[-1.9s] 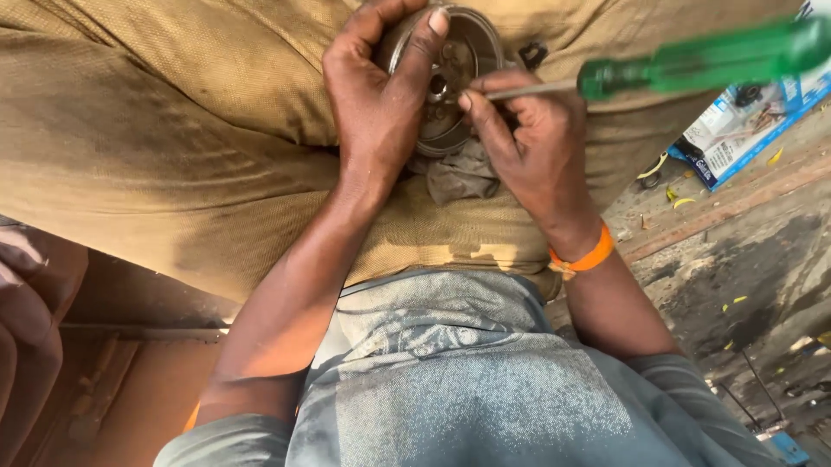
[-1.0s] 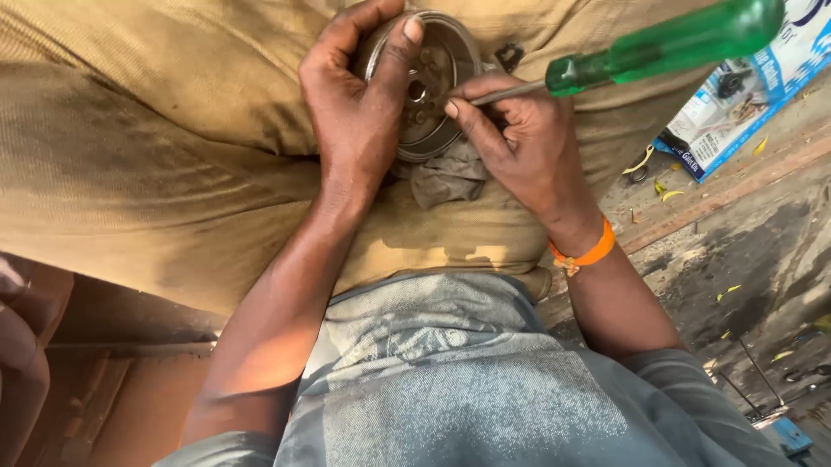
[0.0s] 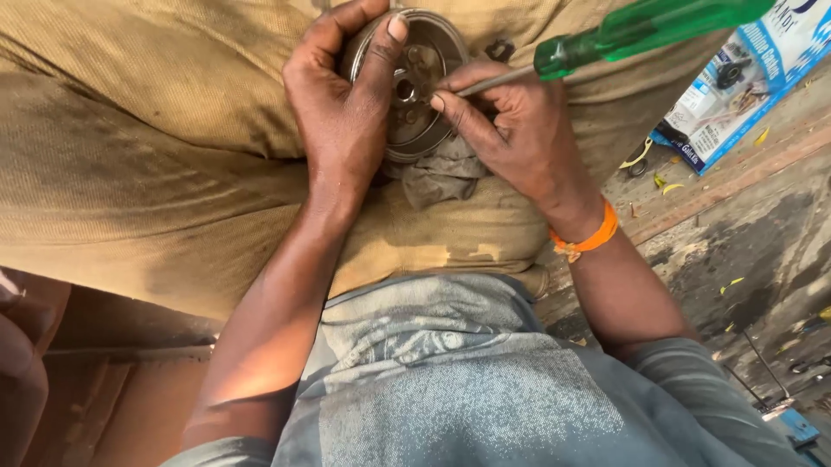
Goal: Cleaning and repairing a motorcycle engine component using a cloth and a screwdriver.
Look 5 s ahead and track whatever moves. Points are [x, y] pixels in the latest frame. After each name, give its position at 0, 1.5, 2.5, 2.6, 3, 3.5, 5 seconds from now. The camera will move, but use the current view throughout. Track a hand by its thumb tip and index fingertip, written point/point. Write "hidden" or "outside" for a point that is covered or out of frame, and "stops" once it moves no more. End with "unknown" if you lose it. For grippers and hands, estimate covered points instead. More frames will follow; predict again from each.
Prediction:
green-handled screwdriver: [584, 48] [577, 89] [563, 99] [564, 111] [558, 145] [555, 109] [568, 120]
round metal flywheel rotor: [409, 86] [400, 84] [394, 84] stops
left hand: [394, 25]/[385, 7] [385, 26]/[380, 12] [377, 27]/[372, 13] [377, 23]/[374, 11] [378, 20]/[373, 6] [377, 19]/[371, 5] [379, 20]/[366, 0]
right hand: [438, 103]/[438, 102] [417, 108]/[428, 103] [404, 118]/[426, 119] [404, 116]/[424, 119] [397, 125]/[416, 126] [402, 120]/[419, 123] [406, 106]/[417, 108]

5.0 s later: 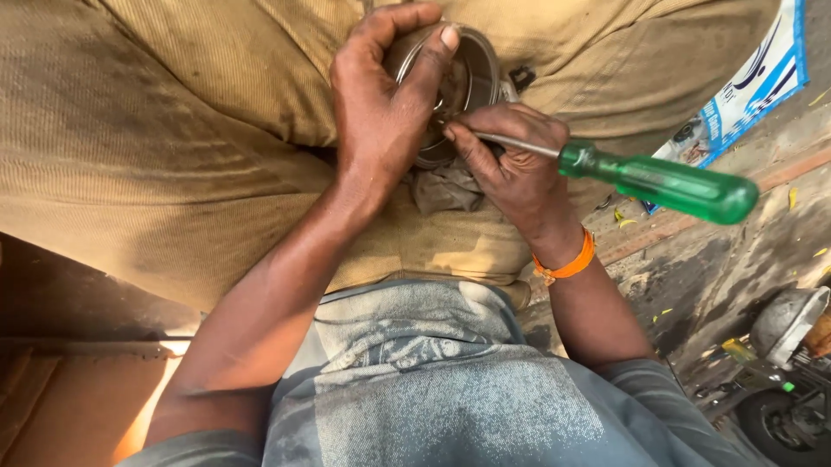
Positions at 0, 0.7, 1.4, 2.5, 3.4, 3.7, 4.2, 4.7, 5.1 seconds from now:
green-handled screwdriver: [601, 166] [615, 149] [608, 144] [611, 144] [597, 167] [589, 178] [590, 171] [591, 176] [579, 194]
right hand: [450, 121]/[460, 125] [463, 115]/[466, 108] [451, 123]/[452, 115] [448, 130]/[453, 128] [448, 123]/[453, 119] [434, 139]/[445, 138] [437, 140]/[446, 140] [447, 123]/[455, 119] [439, 132]/[446, 132]

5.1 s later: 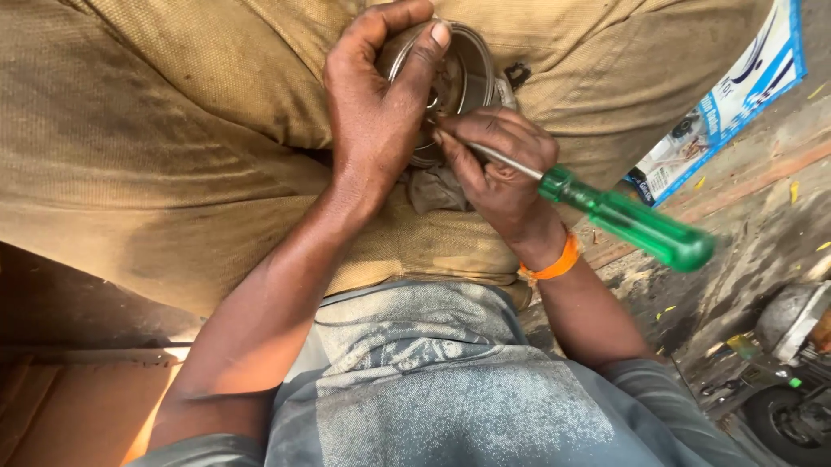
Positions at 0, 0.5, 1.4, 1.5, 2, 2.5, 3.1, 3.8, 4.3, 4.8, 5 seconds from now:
green-handled screwdriver: [578, 195] [590, 182] [595, 171] [591, 183] [595, 167] [577, 201] [548, 236] [554, 234] [565, 224] [579, 188] [530, 231]
round metal flywheel rotor: [438, 91] [441, 94] [441, 95] [442, 98] [439, 92] [431, 97] [422, 98] [429, 95] stops
left hand: [438, 33]/[429, 14] [440, 34]/[431, 16] [440, 37]/[433, 23] [429, 32]/[432, 30] [321, 42]/[427, 14] [325, 43]/[419, 25] [327, 26]/[415, 21] [337, 25]/[414, 25] [343, 19]/[418, 23] [361, 18]/[421, 19] [390, 10]/[424, 17]
right hand: [436, 134]/[444, 135] [445, 129]/[454, 122] [436, 138]/[445, 132] [444, 133]/[454, 132] [433, 141]/[444, 131] [438, 134]/[442, 124] [427, 145]/[431, 135] [423, 153]/[428, 148] [428, 146]/[432, 143] [452, 103]/[463, 96] [441, 126]/[450, 113]

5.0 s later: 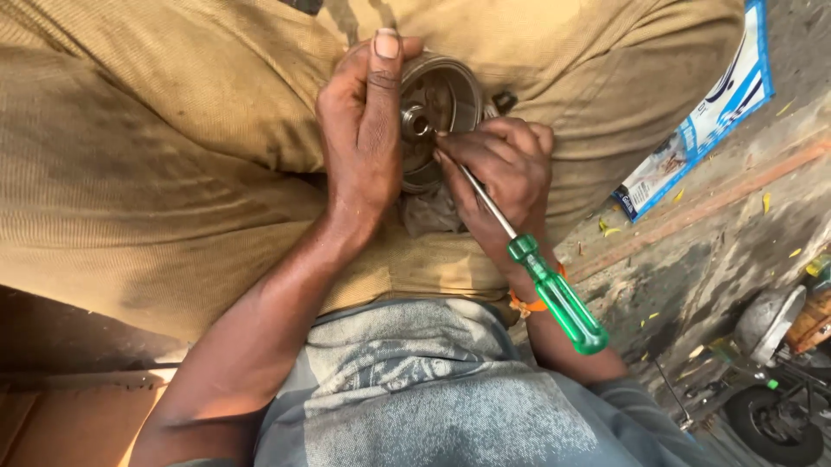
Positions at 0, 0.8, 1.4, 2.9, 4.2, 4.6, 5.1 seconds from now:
green-handled screwdriver: [525, 250] [533, 252] [591, 263] [534, 283] [553, 242] [545, 233] [543, 231]
round metal flywheel rotor: [426, 119] [447, 109] [454, 111] [463, 134] [461, 132] [462, 128] [455, 123]
left hand: [382, 49]/[415, 47] [410, 45]/[429, 42] [419, 46]/[437, 42] [452, 67]/[450, 54] [474, 77]/[463, 58] [476, 73]/[465, 56] [472, 74]/[461, 52]
right hand: [435, 149]/[443, 138] [466, 173]/[477, 149] [509, 189]/[526, 182] [523, 295]/[519, 232] [550, 265]/[558, 237] [541, 268]/[545, 227] [541, 266]/[540, 223]

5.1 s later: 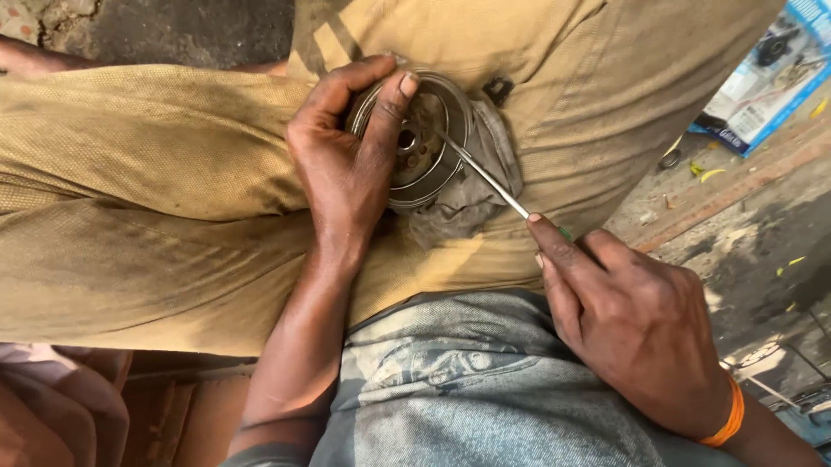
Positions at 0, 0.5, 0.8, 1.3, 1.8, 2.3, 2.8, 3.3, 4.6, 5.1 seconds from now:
green-handled screwdriver: [543, 227] [545, 232] [544, 233] [557, 240] [584, 170] [587, 161] [594, 178] [600, 157] [591, 163] [585, 177]
left hand: [407, 84]/[392, 64] [416, 92]/[397, 67] [415, 91]/[396, 67] [412, 88]/[394, 67] [400, 87]/[386, 67] [389, 82]/[376, 63] [381, 93]/[375, 92] [383, 96]/[376, 88] stops
right hand: [547, 268]/[537, 219] [547, 271]/[538, 221] [540, 273]/[534, 226] [557, 260]/[577, 221] [460, 145]/[457, 132] [445, 138]/[453, 136] [450, 130]/[458, 125] [462, 124]/[465, 122] stops

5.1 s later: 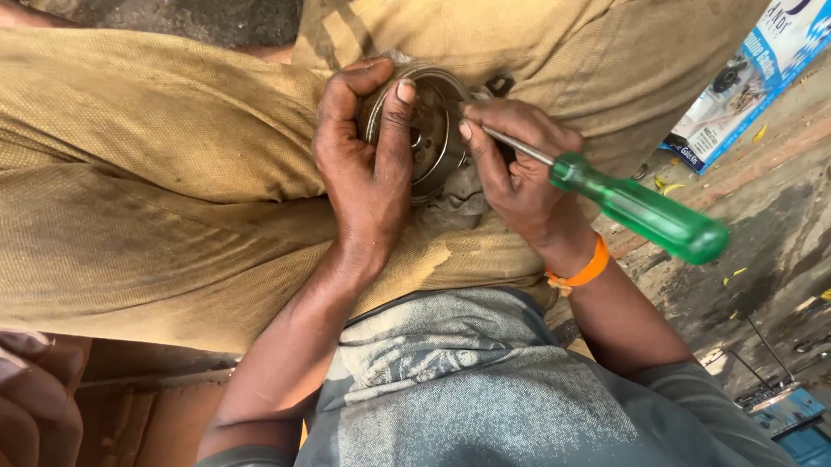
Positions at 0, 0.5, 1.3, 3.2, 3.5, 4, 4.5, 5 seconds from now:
green-handled screwdriver: [584, 180] [604, 167] [565, 127] [523, 12] [531, 17] [550, 60] [597, 91] [578, 116]
round metal flywheel rotor: [417, 132] [417, 134] [413, 125] [414, 67] [416, 72] [417, 65] [418, 73] [416, 107]
left hand: [404, 88]/[391, 79] [404, 87]/[392, 78] [407, 70]/[397, 66] [399, 14]/[388, 12] [401, 19]/[393, 16] outside [398, 10]/outside [398, 58]/[387, 36]
right hand: [473, 124]/[474, 118] [468, 130]/[469, 128] [467, 129]/[468, 122] [447, 31]/[451, 34] [450, 28]/[455, 29] [460, 55]/[469, 41] [463, 73]/[465, 60] [456, 97]/[457, 95]

